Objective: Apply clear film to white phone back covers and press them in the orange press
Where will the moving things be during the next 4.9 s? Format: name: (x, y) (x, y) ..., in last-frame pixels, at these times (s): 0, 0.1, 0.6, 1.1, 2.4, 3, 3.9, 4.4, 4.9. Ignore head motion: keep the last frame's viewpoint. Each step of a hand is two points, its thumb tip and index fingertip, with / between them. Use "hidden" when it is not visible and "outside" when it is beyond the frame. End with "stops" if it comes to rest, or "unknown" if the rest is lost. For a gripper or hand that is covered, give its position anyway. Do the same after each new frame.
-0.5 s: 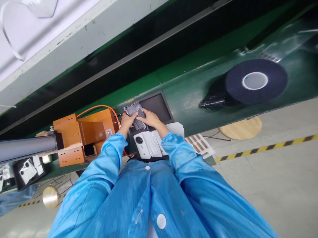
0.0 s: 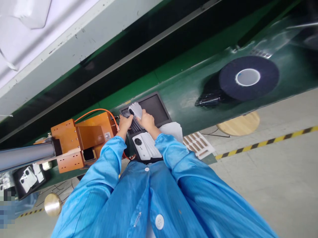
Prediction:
stack of white phone back covers: (134, 112) (135, 111) (149, 104) (151, 103) (154, 110) (157, 109) (156, 108) (150, 109) (149, 110)
left hand: (130, 115)/(125, 115) (131, 114)/(123, 113) (131, 116)/(118, 114) (132, 117)/(116, 113) (132, 117)/(117, 113) (133, 116)/(119, 113) (135, 106)/(129, 104) (138, 107)/(127, 107) (144, 109)/(131, 106)
right hand: (137, 118)/(142, 113) (137, 117)/(142, 113) (151, 111)/(156, 104) (154, 110)/(158, 102) (148, 106)/(152, 94) (143, 110)/(144, 99) (139, 119)/(139, 115) (142, 118)/(147, 106) (154, 112)/(166, 103)

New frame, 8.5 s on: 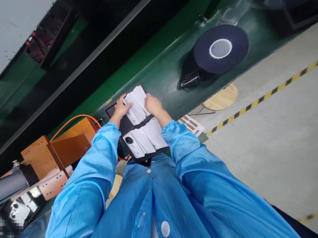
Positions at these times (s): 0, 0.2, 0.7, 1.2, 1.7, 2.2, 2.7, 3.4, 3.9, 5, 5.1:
fanned row of white phone back covers: (146, 139) (146, 139) (146, 139) (146, 139) (146, 139) (146, 139) (147, 142) (149, 134) (152, 136) (150, 134) (152, 133)
left hand: (131, 104)/(126, 95) (132, 104)/(130, 96) (133, 97)/(131, 94) (122, 101)/(118, 94) (128, 108)/(119, 102) (123, 106)/(116, 103) (137, 144)/(137, 137) (158, 148)/(164, 141) (131, 132)/(131, 125) (140, 128)/(139, 125) (144, 126)/(144, 120)
right hand: (147, 100)/(146, 99) (150, 100)/(150, 96) (148, 112)/(147, 109) (147, 116)/(146, 114) (145, 119)/(144, 115) (157, 114)/(158, 103) (163, 121)/(165, 112) (171, 124)/(168, 123) (149, 149)/(153, 140) (156, 149)/(160, 138) (159, 148)/(161, 138)

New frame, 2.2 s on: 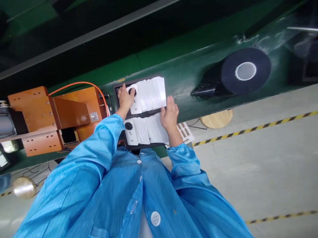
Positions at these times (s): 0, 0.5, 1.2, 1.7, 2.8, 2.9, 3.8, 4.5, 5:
fanned row of white phone back covers: (147, 130) (146, 130) (148, 124) (151, 127) (149, 124) (151, 124) (150, 125) stops
left hand: (132, 89)/(126, 83) (134, 131)/(135, 124) (150, 141)/(158, 135) (132, 117)/(134, 111) (142, 116)/(141, 113) (147, 115)/(148, 110) (166, 109)/(168, 104) (162, 108)/(162, 104) (133, 130)/(134, 131)
right hand: (163, 109)/(167, 98) (165, 118)/(169, 109) (170, 123)/(167, 121) (143, 138)/(149, 132) (150, 141)/(156, 132) (152, 140)/(157, 132) (166, 134)/(170, 122) (165, 140)/(174, 131) (158, 142)/(157, 138)

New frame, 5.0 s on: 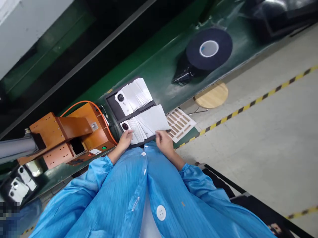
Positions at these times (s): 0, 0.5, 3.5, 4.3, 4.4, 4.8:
white phone back cover: hidden hidden (81, 145) (80, 150) (84, 152) (121, 106)
left hand: (132, 131)/(133, 131) (125, 154)/(127, 156) (85, 169)/(88, 167) (82, 168)/(84, 165) stops
right hand: (157, 135)/(155, 132) (145, 140)/(146, 138) (107, 167)/(107, 164) (83, 154)/(83, 147) (87, 156)/(85, 149) (122, 110)/(125, 105)

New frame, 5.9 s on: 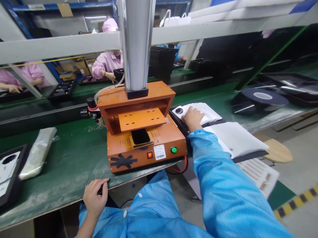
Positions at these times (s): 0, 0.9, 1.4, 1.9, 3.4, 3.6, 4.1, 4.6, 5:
white phone back cover: hidden hidden outside (60, 185) (73, 176) stops
clear film sheet: hidden hidden hidden (86, 171) (101, 173) (100, 173) (104, 171) (103, 171) (96, 179)
right hand: (182, 114)/(188, 109) (90, 213)/(88, 215) (42, 173)/(45, 174) (97, 187)/(96, 186) (105, 189)/(103, 187) (104, 190)/(103, 190) (103, 188)/(101, 187) (103, 188)/(101, 187) (101, 188)/(100, 190)

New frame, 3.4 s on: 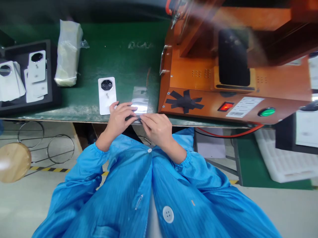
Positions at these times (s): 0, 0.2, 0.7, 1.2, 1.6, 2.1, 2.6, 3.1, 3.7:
white phone back cover: (107, 95) (107, 95) (107, 95) (107, 95) (107, 95) (108, 99) (109, 99) (118, 108) (118, 108)
clear film sheet: (140, 103) (139, 103) (144, 101) (143, 101) (140, 107) (130, 111) stops
small clear film piece: hidden hidden hidden hidden (149, 112) (128, 96) (119, 103) (112, 98) (113, 98)
left hand: (138, 117)/(136, 117) (138, 117)/(136, 118) (137, 114)/(136, 115) (139, 118)/(138, 119) (143, 127)/(142, 105) (110, 110)/(111, 113) (110, 110)/(106, 100) (122, 128)/(121, 120) (122, 128)/(121, 120)
right hand: (142, 120)/(138, 117) (143, 120)/(140, 120) (141, 118)/(137, 117) (142, 118)/(138, 116) (151, 118)/(148, 119) (127, 101)/(125, 100) (114, 99)/(122, 105) (114, 93)/(118, 99) (114, 94)/(118, 98)

